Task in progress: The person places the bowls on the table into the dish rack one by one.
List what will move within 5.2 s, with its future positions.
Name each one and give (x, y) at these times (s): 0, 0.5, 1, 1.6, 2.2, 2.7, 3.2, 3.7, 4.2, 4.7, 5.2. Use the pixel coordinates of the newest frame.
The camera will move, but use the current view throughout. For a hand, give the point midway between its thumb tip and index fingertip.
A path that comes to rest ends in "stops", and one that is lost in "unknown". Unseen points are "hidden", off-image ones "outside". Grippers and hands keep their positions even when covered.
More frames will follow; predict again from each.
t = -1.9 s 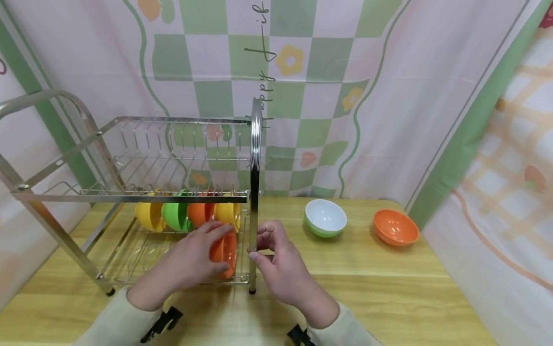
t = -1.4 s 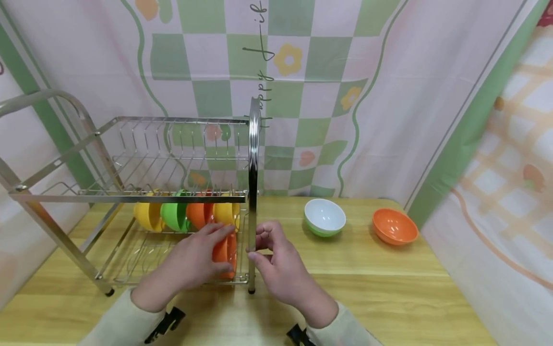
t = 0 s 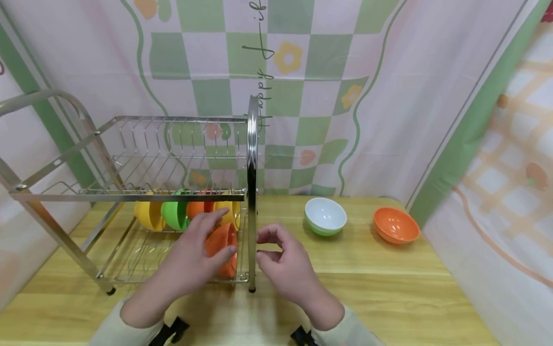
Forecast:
left hand: (246, 229) (262, 239) (263, 235) stops
right hand: (269, 244) (303, 229) (334, 222) (371, 206) (435, 210) (436, 233) (427, 223) (420, 221) stops

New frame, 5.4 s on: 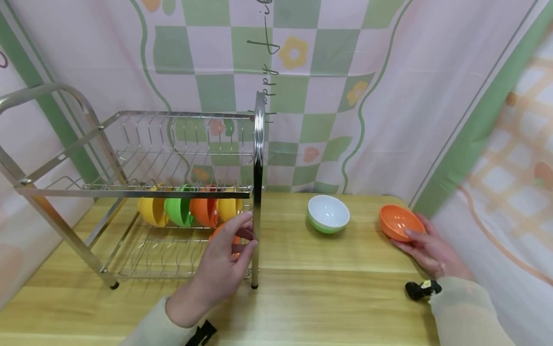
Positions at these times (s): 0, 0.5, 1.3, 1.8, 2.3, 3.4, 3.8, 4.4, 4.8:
orange plastic bowl: (402, 224) (404, 223) (394, 213) (384, 212) (364, 219) (323, 252) (316, 265) (311, 272) (306, 276)
left hand: (267, 229) (267, 229) (267, 230) (267, 230) (267, 230) (267, 234) (265, 243) (282, 259) (287, 265)
right hand: (423, 223) (426, 223) (415, 212) (404, 209) (386, 214) (348, 243) (341, 254) (335, 261) (331, 263)

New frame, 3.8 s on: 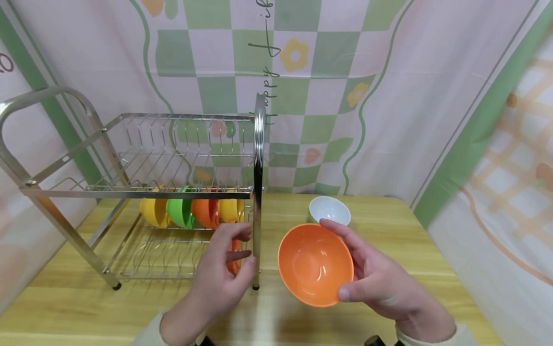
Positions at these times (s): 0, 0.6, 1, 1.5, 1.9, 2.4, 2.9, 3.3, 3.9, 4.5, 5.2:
orange plastic bowl: (315, 264) (309, 272) (305, 275) (301, 277) (299, 280) (290, 284) (254, 302) (206, 303) (174, 263) (183, 250) (190, 248)
left hand: (265, 244) (283, 260) (288, 265) (287, 265) (285, 267) (278, 270) (252, 280) (220, 285) (198, 254) (206, 241) (214, 242)
right hand: (341, 255) (335, 262) (331, 264) (327, 265) (323, 267) (316, 269) (316, 251) (300, 243) (274, 236) (270, 234) (265, 236)

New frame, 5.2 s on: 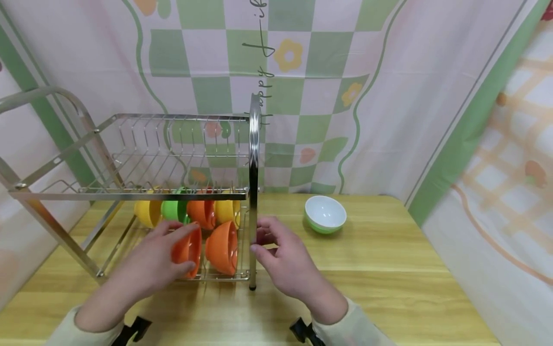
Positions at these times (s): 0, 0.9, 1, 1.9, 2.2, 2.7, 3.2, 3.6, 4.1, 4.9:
left hand: (210, 243) (214, 242) (214, 242) (215, 238) (213, 235) (226, 236) (250, 237) (258, 236) (264, 234) (263, 231)
right hand: (261, 237) (262, 243) (262, 243) (263, 244) (263, 245) (263, 246) (264, 246) (280, 240) (304, 228) (359, 198)

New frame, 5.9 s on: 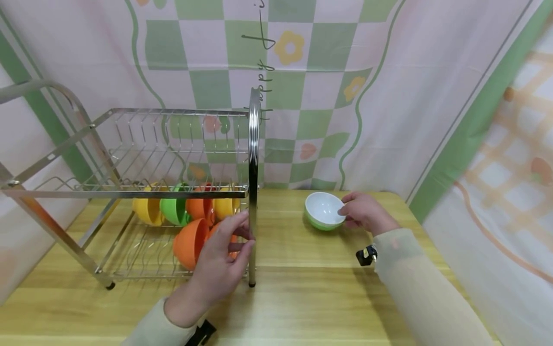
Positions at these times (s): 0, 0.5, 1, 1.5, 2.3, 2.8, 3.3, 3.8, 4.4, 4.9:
white plastic bowl: (326, 209) (325, 208) (327, 208) (328, 207) (333, 200) (335, 202) (328, 217) (317, 236) (310, 256) (305, 266)
right hand: (352, 208) (354, 208) (353, 207) (354, 201) (358, 193) (359, 196) (351, 208) (339, 224) (331, 238) (328, 246)

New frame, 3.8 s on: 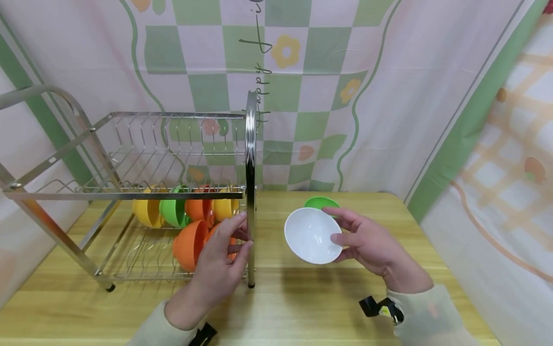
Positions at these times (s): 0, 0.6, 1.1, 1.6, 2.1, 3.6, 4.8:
white plastic bowl: (313, 235) (305, 254) (300, 263) (300, 270) (299, 274) (278, 293) (213, 316)
left hand: (262, 230) (261, 231) (260, 233) (269, 259) (283, 265) (269, 276) (229, 307)
right hand: (336, 224) (328, 238) (325, 245) (324, 249) (324, 252) (312, 266) (261, 232)

